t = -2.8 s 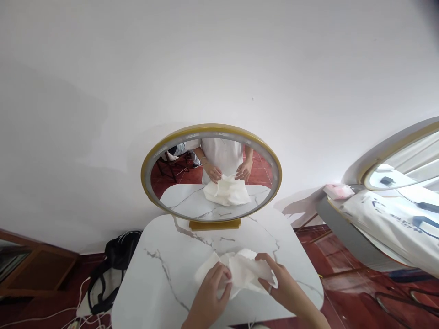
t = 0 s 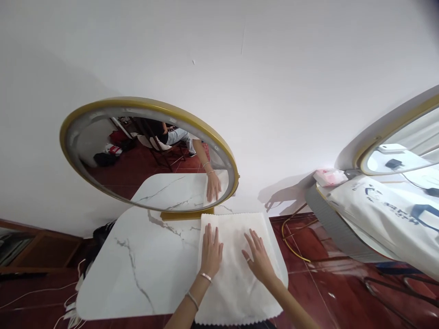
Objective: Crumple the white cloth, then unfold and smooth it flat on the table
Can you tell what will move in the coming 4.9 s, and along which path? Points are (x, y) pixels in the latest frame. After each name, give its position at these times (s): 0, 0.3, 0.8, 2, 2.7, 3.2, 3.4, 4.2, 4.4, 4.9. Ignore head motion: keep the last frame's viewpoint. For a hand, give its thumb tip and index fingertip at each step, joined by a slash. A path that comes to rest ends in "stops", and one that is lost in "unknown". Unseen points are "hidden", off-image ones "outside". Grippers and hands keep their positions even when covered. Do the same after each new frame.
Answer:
white cloth: (235, 267) (235, 256) (232, 238) (242, 232) (243, 222) (241, 230) (241, 254) (247, 250) (237, 261) (231, 261)
left hand: (219, 241)/(218, 227) (223, 227)/(217, 213) (219, 213)/(219, 207) (236, 215)/(235, 203) (229, 220)/(231, 210) (233, 240)/(232, 224) (229, 271)/(230, 251) (237, 263)/(234, 244) (228, 281)/(226, 261) (196, 224)/(200, 224)
right hand: (245, 247)/(245, 233) (238, 234)/(240, 219) (228, 208)/(232, 198) (243, 210)/(245, 199) (248, 217)/(250, 206) (246, 224)/(248, 212) (248, 262)/(249, 243) (254, 259)/(255, 239) (245, 274)/(247, 252) (239, 269)/(241, 249)

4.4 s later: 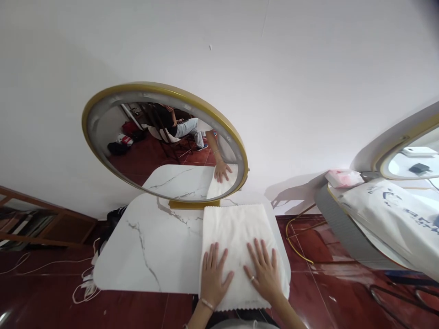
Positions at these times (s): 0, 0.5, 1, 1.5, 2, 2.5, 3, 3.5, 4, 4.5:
white cloth: (239, 252) (234, 252) (237, 252) (235, 250) (206, 247) (199, 247) (188, 246) (165, 246) (167, 249) (138, 248)
left hand: (230, 271)/(229, 251) (201, 215)/(205, 215) (211, 226)/(214, 227) (228, 221)/(224, 207) (202, 220)/(196, 206) (212, 225)/(216, 210) (201, 224)/(205, 209) (183, 222)/(190, 211) (200, 233)/(204, 215) (160, 226)/(165, 213)
right hand: (247, 265)/(250, 245) (241, 260)/(244, 242) (241, 260)/(244, 241) (235, 275)/(235, 250) (200, 301)/(192, 272) (192, 295)/(185, 269) (175, 295)/(171, 268) (147, 291)/(146, 267) (152, 292)/(151, 268) (127, 275)/(126, 256)

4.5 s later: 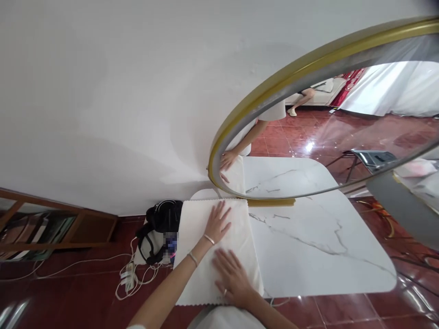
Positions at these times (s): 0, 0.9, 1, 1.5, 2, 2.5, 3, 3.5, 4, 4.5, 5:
white cloth: (216, 249) (219, 226) (217, 225) (222, 227) (218, 230) (239, 265) (220, 234) (231, 255) (289, 254) (299, 262) (379, 145)
left hand: (227, 223)/(229, 208) (215, 195)/(213, 187) (214, 196)/(213, 188) (221, 204)/(222, 192) (203, 229)/(199, 214) (230, 283)/(221, 257) (210, 238)/(206, 222) (220, 259)/(215, 243) (262, 228)/(255, 217) (317, 253)/(322, 243) outside/(375, 18)
right hand: (217, 279)/(211, 259) (218, 194)/(220, 185) (218, 195)/(218, 186) (226, 202)/(224, 192) (211, 213)/(207, 207) (232, 300)/(227, 266) (211, 248)/(209, 228) (226, 274)/(221, 250) (280, 266)/(278, 244) (274, 264)/(282, 251) (403, 153)/(438, 113)

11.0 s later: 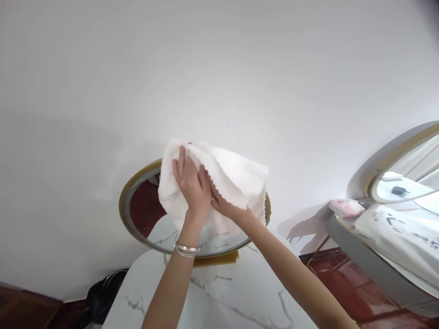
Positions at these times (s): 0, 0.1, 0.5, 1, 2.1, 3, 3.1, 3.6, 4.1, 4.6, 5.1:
white cloth: (214, 185) (219, 189) (243, 234) (262, 278) (254, 320) (257, 295) (267, 278) (303, 296) outside (278, 323) (267, 301)
left hand: (203, 171)/(198, 152) (221, 169)/(221, 150) (272, 227)/(279, 225) (246, 291)/(251, 279) outside (212, 284)/(212, 282) (218, 264)/(217, 263) (229, 305)/(237, 323) (235, 266)/(243, 270) (247, 295)/(246, 277) (248, 257)/(241, 247)

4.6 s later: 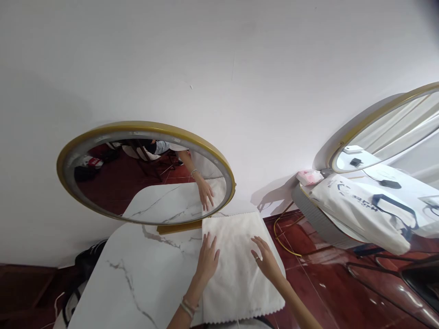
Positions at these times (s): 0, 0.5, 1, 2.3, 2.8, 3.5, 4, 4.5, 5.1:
white cloth: (237, 265) (232, 251) (235, 244) (240, 257) (242, 231) (242, 261) (224, 267) (197, 274) (194, 273)
left hand: (216, 249)/(217, 237) (220, 221)/(214, 214) (226, 224)/(225, 214) (233, 282)/(231, 260) (236, 242)/(232, 227) (225, 244)/(221, 230) (203, 240)/(197, 227) (184, 245)/(186, 231) (210, 245)/(211, 229)
right hand: (253, 249)/(250, 240) (232, 220)/(234, 209) (231, 215)/(232, 204) (253, 271)/(254, 249) (251, 234)/(251, 220) (252, 271)/(252, 253) (236, 287)/(227, 271) (206, 294)/(198, 277) (198, 312)/(196, 282)

